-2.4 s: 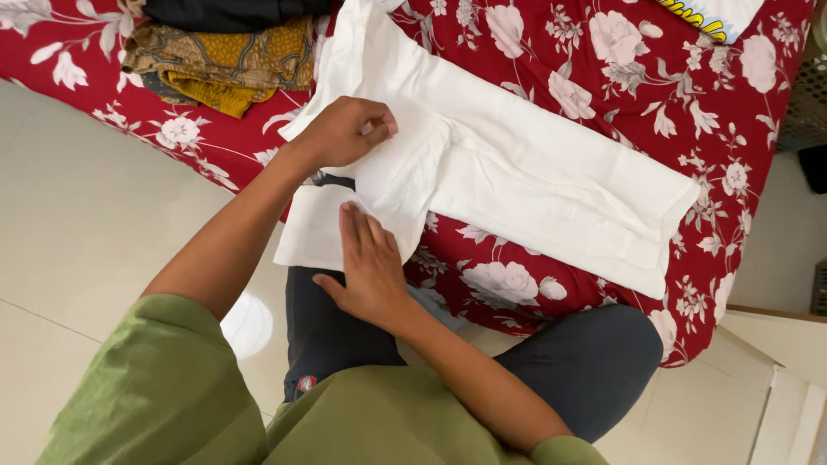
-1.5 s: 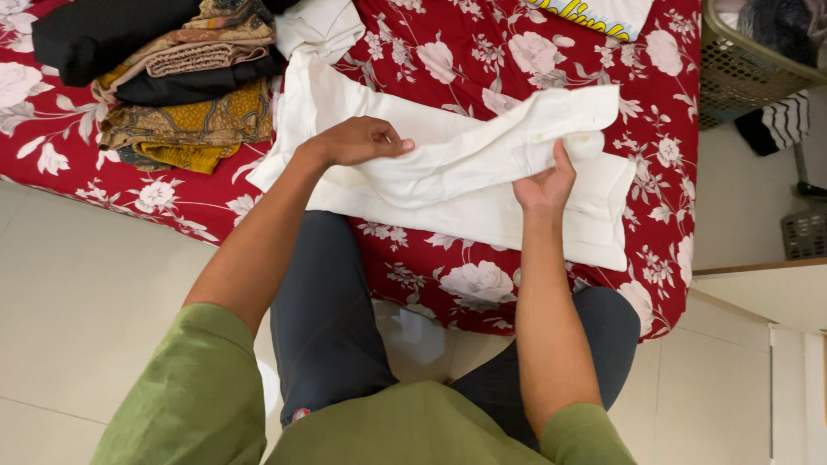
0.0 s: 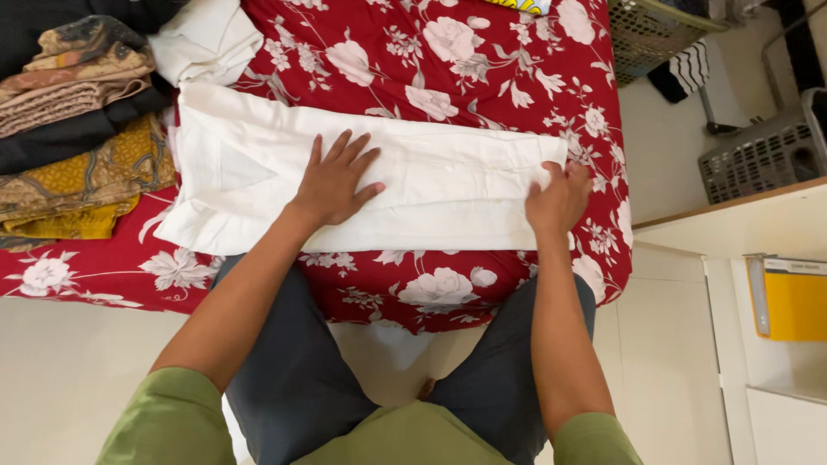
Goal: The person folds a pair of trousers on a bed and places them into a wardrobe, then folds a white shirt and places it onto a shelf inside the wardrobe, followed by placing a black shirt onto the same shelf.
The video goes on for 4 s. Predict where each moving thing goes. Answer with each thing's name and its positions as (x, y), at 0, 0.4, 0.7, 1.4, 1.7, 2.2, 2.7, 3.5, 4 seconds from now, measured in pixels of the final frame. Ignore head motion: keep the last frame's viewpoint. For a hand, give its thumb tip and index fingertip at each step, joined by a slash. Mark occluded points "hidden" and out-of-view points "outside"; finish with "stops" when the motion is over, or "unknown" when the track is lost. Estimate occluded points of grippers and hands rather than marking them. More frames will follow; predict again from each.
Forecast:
white collared shirt: (368, 181) (371, 187) (359, 185) (329, 186) (324, 184) (327, 181) (329, 182) (290, 171) (282, 172)
left hand: (380, 181)/(372, 149) (421, 208)/(411, 163) (501, 206)/(489, 169) (433, 146)/(443, 158) (431, 163)/(431, 163) (426, 161)/(417, 155) (435, 186)/(430, 156) (333, 170)/(347, 156) (328, 170)/(336, 155)
right hand: (527, 183)/(544, 162) (496, 187)/(507, 164) (545, 187)/(567, 192) (457, 170)/(459, 159) (427, 200)/(439, 160) (418, 204)/(436, 163) (458, 196)/(486, 173) (340, 186)/(342, 145) (319, 190)/(323, 147)

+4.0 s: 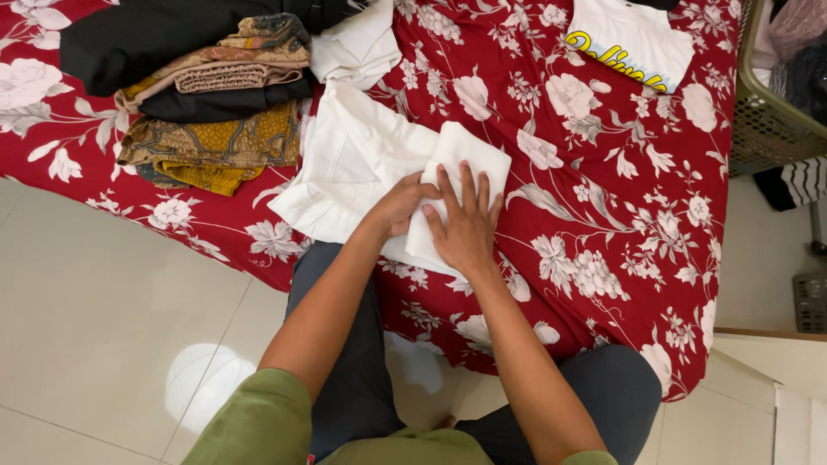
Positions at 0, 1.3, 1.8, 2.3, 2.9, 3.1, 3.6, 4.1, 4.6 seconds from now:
white collared shirt: (394, 183) (414, 187) (411, 187) (410, 188) (506, 142) (504, 202) (509, 194) stops
left hand: (437, 193)/(444, 179) (403, 197)/(406, 191) (382, 206)/(374, 167) (424, 189)/(409, 150) (392, 159)/(430, 157) (446, 203)/(426, 190) (472, 202)/(510, 187) (499, 191)/(518, 165) (526, 228)/(522, 219)
right hand: (425, 209)/(440, 171) (417, 201)/(417, 170) (395, 203)/(400, 168) (419, 217)/(460, 195) (521, 217)/(496, 178) (523, 257)/(494, 227) (529, 233)/(527, 222) (531, 231)/(555, 215) (557, 176)/(551, 173)

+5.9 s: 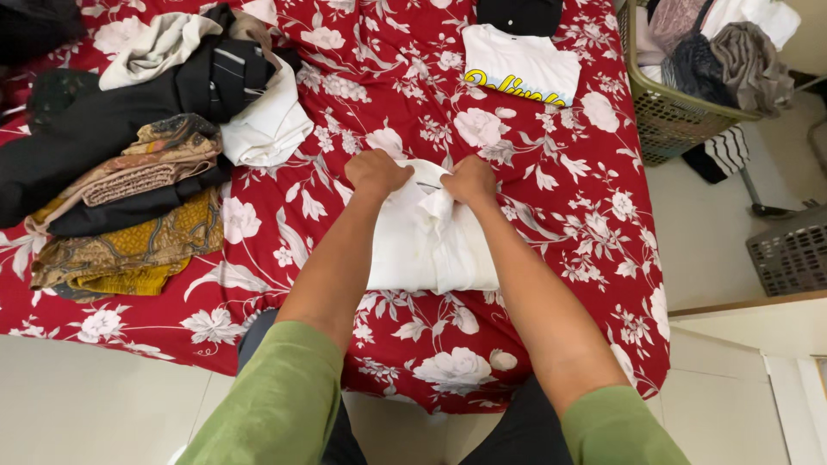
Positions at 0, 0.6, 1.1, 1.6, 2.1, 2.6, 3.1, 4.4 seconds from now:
left hand: (412, 168)/(380, 171) (401, 170)/(393, 173) (382, 160)/(388, 167) (389, 151)/(383, 168) (371, 156)/(381, 167) (366, 167)/(380, 170) (399, 175)/(381, 189) (417, 295)/(412, 275)
right hand: (445, 180)/(451, 177) (462, 169)/(461, 174) (467, 177)/(460, 179) (454, 163)/(454, 166) (460, 168)/(452, 168) (471, 187)/(461, 183) (450, 198)/(459, 197) (425, 262)/(422, 267)

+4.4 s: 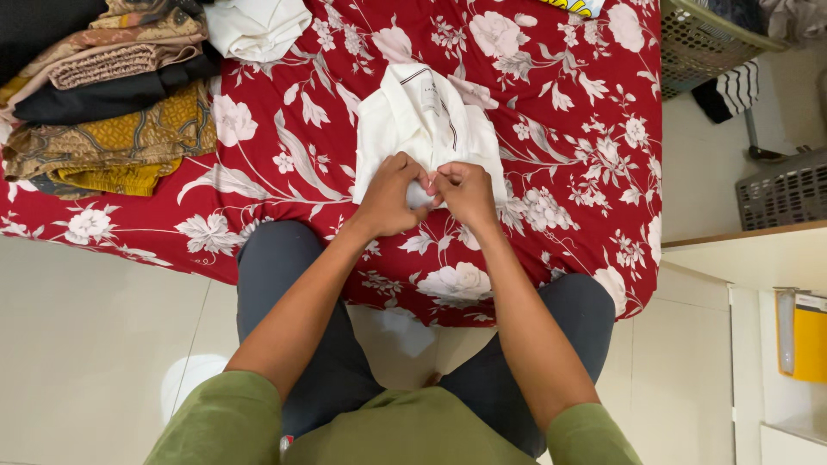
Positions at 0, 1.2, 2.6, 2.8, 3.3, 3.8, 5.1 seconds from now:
white collared shirt: (428, 142) (424, 148) (426, 140) (429, 144) (430, 134) (421, 138) outside
left hand: (427, 209)/(423, 188) (423, 215)/(419, 185) (438, 82)/(428, 71) (428, 77)/(424, 67) (409, 136)/(401, 133) (398, 193)/(396, 183) outside
right hand: (435, 176)/(432, 181) (434, 210)/(438, 193) (466, 72)/(460, 58) (464, 75)/(462, 62) (474, 154)/(477, 132) (466, 157)/(480, 141) outside

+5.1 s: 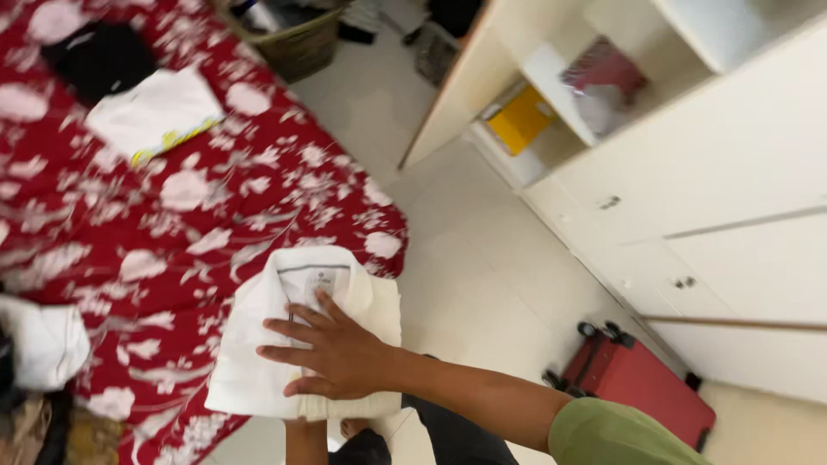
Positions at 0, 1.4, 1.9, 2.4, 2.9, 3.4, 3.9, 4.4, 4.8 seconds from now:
white collared shirt: (308, 338) outside outside outside outside outside outside outside outside
left hand: (278, 329)/(317, 297) outside outside outside outside outside outside outside outside
right hand: (294, 379)/(276, 335) outside outside outside outside outside outside outside outside

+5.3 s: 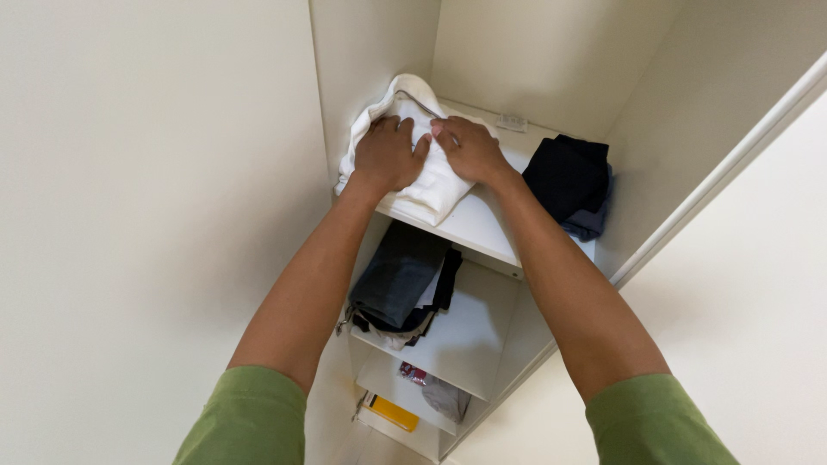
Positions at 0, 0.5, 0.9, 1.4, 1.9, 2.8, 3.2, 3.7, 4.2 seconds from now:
white collared shirt: (411, 155) (401, 152) (399, 172) (409, 264) hidden hidden hidden hidden hidden
stack of folded black and blue clothes: (569, 182) (569, 182) (542, 204) (561, 275) outside outside outside (381, 407) (381, 407)
left hand: (426, 138)/(410, 125) (457, 180)/(423, 129) (444, 190)/(414, 150) (467, 375)/(472, 363) outside outside outside outside outside
right hand: (436, 130)/(434, 127) (432, 133)/(434, 121) (486, 173)/(514, 149) (528, 316)/(532, 256) outside outside outside outside outside

